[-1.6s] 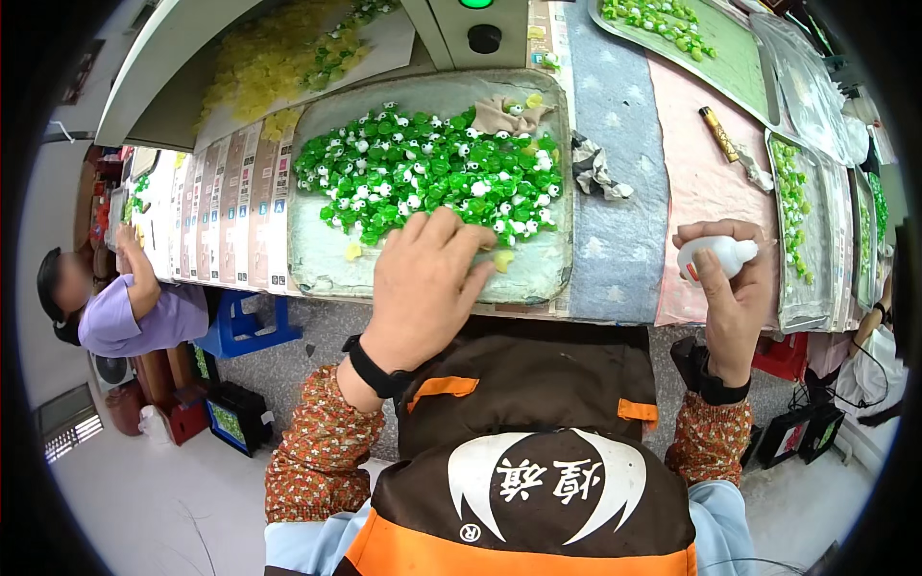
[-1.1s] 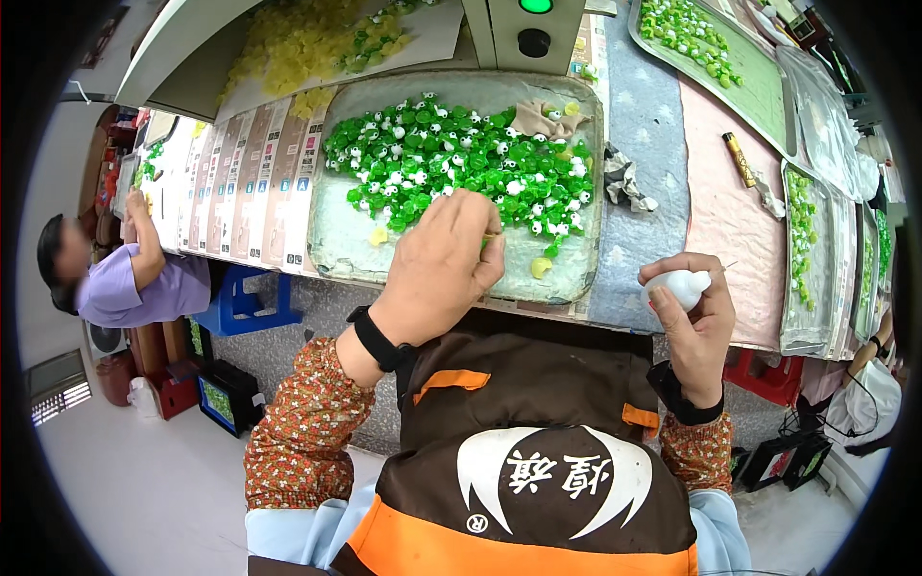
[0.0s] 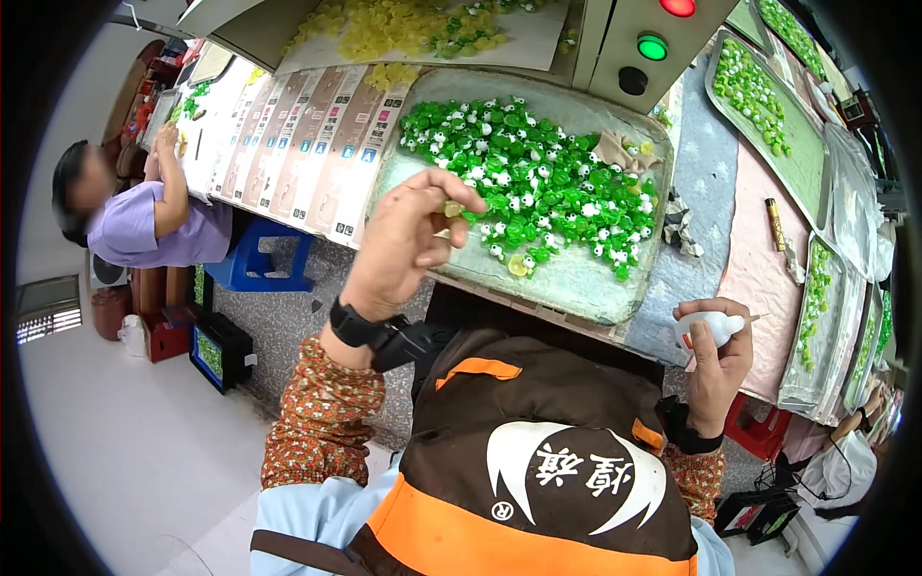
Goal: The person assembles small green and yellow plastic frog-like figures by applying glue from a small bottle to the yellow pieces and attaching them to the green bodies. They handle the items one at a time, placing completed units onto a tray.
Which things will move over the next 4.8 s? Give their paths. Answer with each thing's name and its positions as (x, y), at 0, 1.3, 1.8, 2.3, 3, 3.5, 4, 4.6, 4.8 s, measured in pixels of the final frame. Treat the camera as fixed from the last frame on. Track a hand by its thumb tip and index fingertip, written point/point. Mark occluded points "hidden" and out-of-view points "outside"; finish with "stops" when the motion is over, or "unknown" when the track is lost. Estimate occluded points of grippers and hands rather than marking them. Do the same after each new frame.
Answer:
small handful of yellow plastic pieces: (454, 210) (498, 213) (555, 168) (599, 134) (629, 144) (581, 158) (512, 181) hidden hidden
left hand: (440, 190)/(460, 187) (514, 209)/(527, 210) (628, 197)/(631, 174) (605, 127)/(618, 131) (636, 147)/(630, 137) (634, 206)/(641, 193) (542, 151)/(553, 149) outside (499, 53)/(509, 58)

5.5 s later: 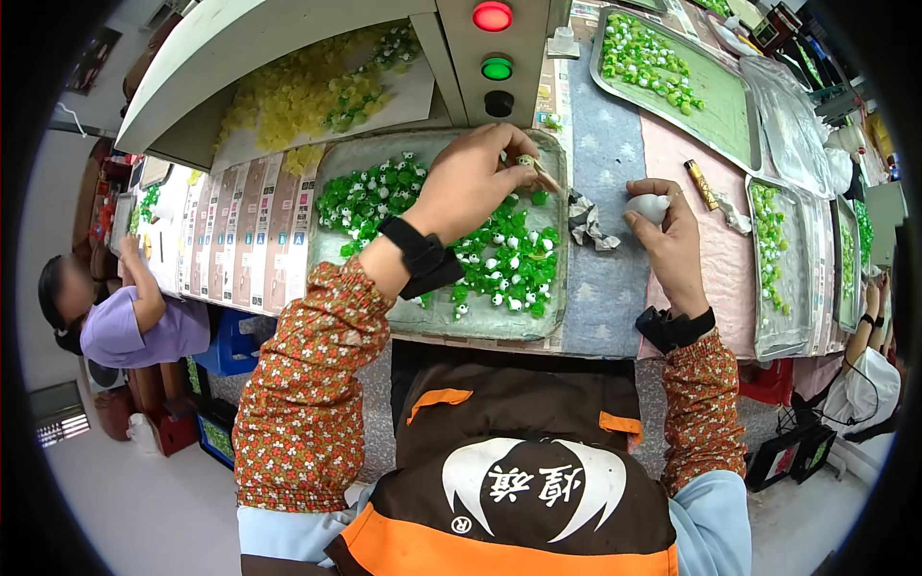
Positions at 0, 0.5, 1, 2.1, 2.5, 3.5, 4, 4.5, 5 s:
white glue bottle: (648, 209) (650, 212) (651, 211) (653, 214) (654, 214) (658, 210) (662, 218) stops
beige cloth scrap: (533, 171) (482, 293) stops
few yellow-green plastic pieces: hidden hidden hidden (436, 209) (418, 242) hidden hidden hidden hidden
left hand: (527, 171)/(526, 153) (479, 219)/(477, 218) (424, 187)/(442, 179) (475, 229)/(462, 191) (460, 258)/(447, 221) (368, 74)/(368, 67) (382, 108)/(401, 99) (457, 78)/(460, 59) (439, 69)/(436, 53)
right hand: (631, 213)/(637, 190) (640, 223)/(646, 200) (643, 222)/(648, 199) (644, 226)/(649, 203) (646, 227)/(652, 203) (650, 221)/(657, 196) (657, 226)/(665, 201) stops

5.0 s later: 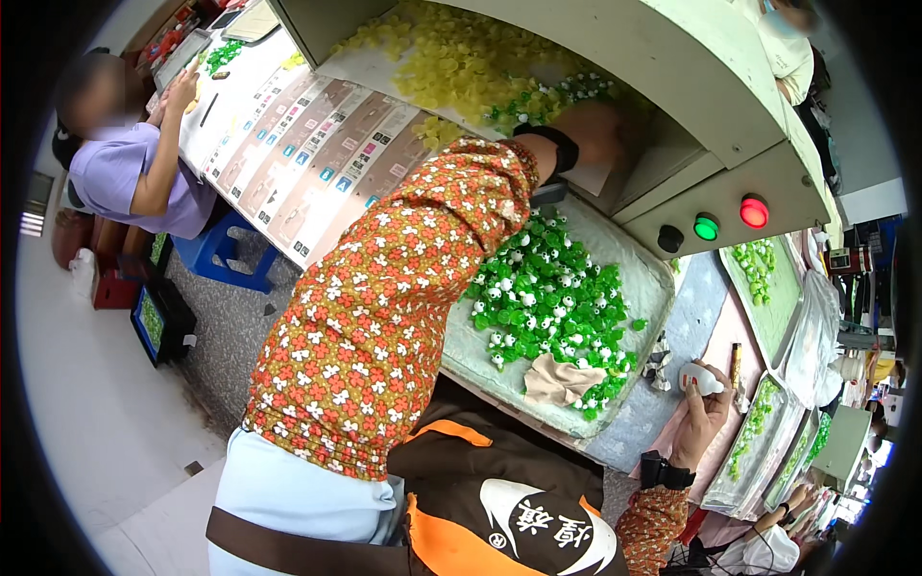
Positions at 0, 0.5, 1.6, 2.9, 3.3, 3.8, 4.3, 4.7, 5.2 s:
beige cloth scrap: (562, 382) (562, 382) (562, 382) (562, 382) (562, 382) (562, 382) (562, 382) (562, 382) (578, 352)
left hand: (617, 146)/(619, 127) (631, 84)/(627, 75) (582, 74)/(589, 51) (531, 73)/(514, 39) (514, 60)/(511, 43) (469, 35)/(473, 18) (421, 10)/(435, 15) (460, 63)/(475, 72) (555, 382)/(571, 378)
right hand: (692, 386)/(710, 370) (692, 390)/(711, 375) (691, 391)/(710, 375) (691, 387)/(706, 372) (691, 393)/(708, 376) (691, 389)/(706, 372) (687, 379)/(702, 365) (697, 401)/(724, 385) (593, 409)/(601, 393)

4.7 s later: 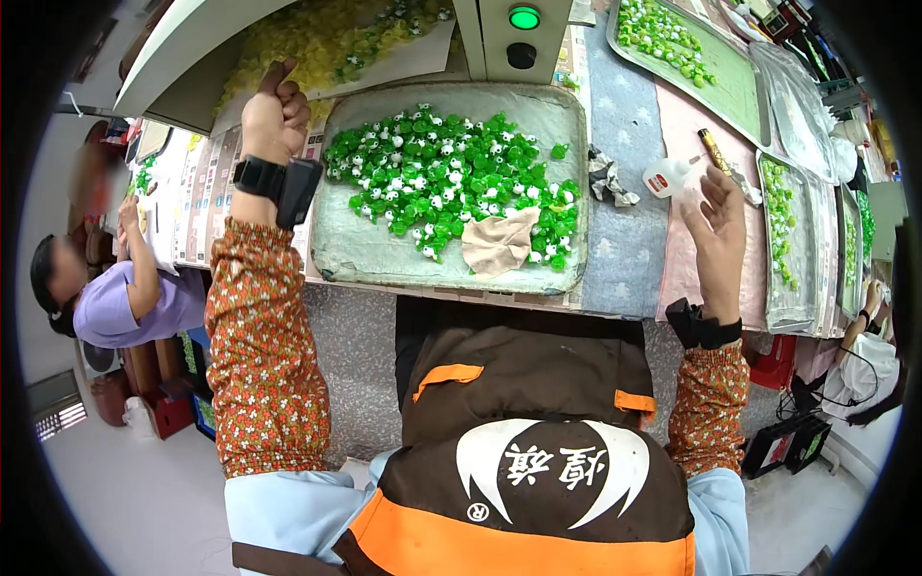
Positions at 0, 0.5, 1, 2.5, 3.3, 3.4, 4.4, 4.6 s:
beige cloth scrap: (498, 242) (507, 211) (446, 151) (427, 146) stops
metal tray of green frog bodies: (449, 187) (449, 187) (449, 187) (449, 187) (449, 187) (449, 187) (472, 189) (485, 190)
left hand: (279, 65)/(295, 62) (502, 252)/(518, 241) (446, 172)/(466, 152) (546, 242)/(549, 231) (551, 294)/(553, 273) (552, 298)/(554, 276) (536, 285)/(574, 266) (548, 284)/(586, 267)
right hand: (687, 204)/(706, 172) (563, 262)/(555, 239) (577, 191)/(577, 183) (567, 159)/(572, 155) (416, 107)/(424, 98) (396, 84)/(406, 76) (657, 165)/(685, 135) (636, 150)/(649, 126)

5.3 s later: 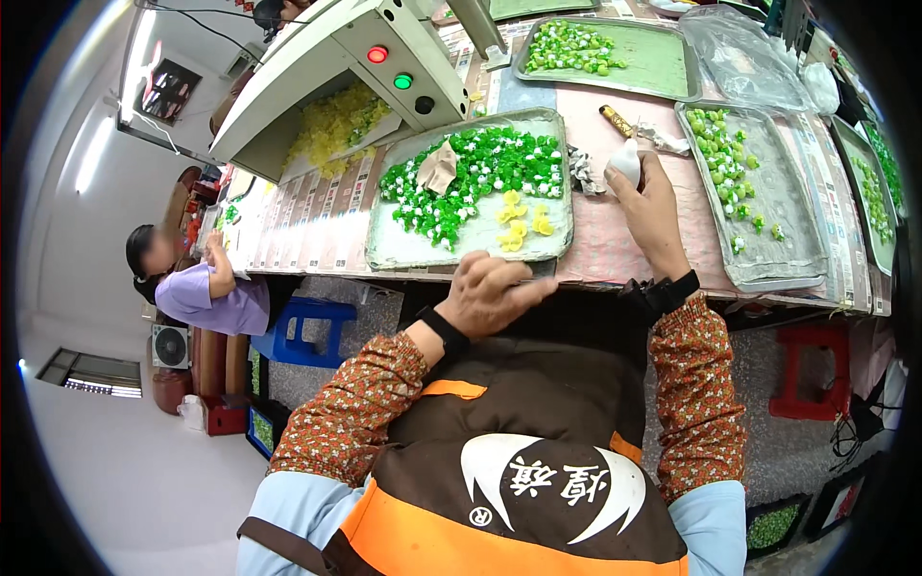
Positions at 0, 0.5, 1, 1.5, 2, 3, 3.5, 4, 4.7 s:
white glue bottle: (624, 166) (628, 166) (637, 193) (626, 181) (617, 175) (629, 219) (629, 233) (611, 222) (593, 212)
left hand: (531, 292)/(553, 285) (509, 313)/(508, 308) (491, 297)/(488, 295) (548, 304)/(547, 297) (481, 318)/(497, 322) (557, 204)/(557, 188) (509, 192)/(508, 180) (548, 244)/(546, 229) (531, 235)/(530, 222)
right hand: (610, 170)/(621, 155) (636, 186)/(642, 170) (631, 214)/(647, 197) (633, 208)/(642, 185) (614, 189)/(621, 178) (628, 243)/(637, 222) (626, 254)/(635, 243) (607, 247)/(615, 234) (588, 237)/(597, 228)

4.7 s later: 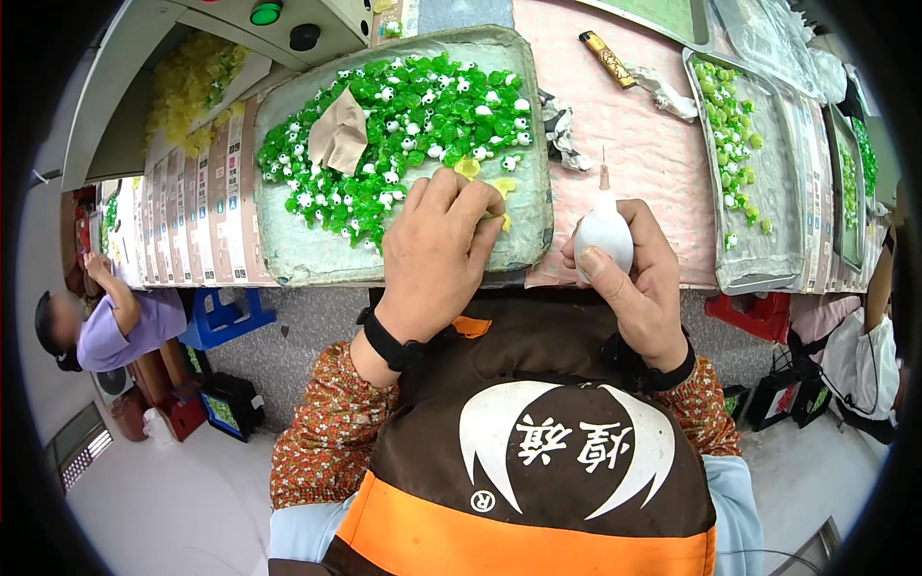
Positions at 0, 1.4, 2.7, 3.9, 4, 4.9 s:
white glue bottle: (604, 238) (588, 248) (586, 256) (600, 342) (599, 342) (608, 333)
single yellow plastic shell: hidden (530, 267) (525, 254) (520, 269) (519, 270) (508, 262)
left hand: (489, 220)/(488, 206) (530, 287)/(530, 250) (509, 267)/(529, 231) (505, 281)/(527, 247) (505, 281)/(527, 247) (498, 272)/(511, 243)
right hand: (584, 254)/(588, 227) (540, 262)/(567, 235) (555, 270)/(571, 230) (566, 356)/(588, 306) (567, 355)/(587, 306) (581, 347)/(601, 300)

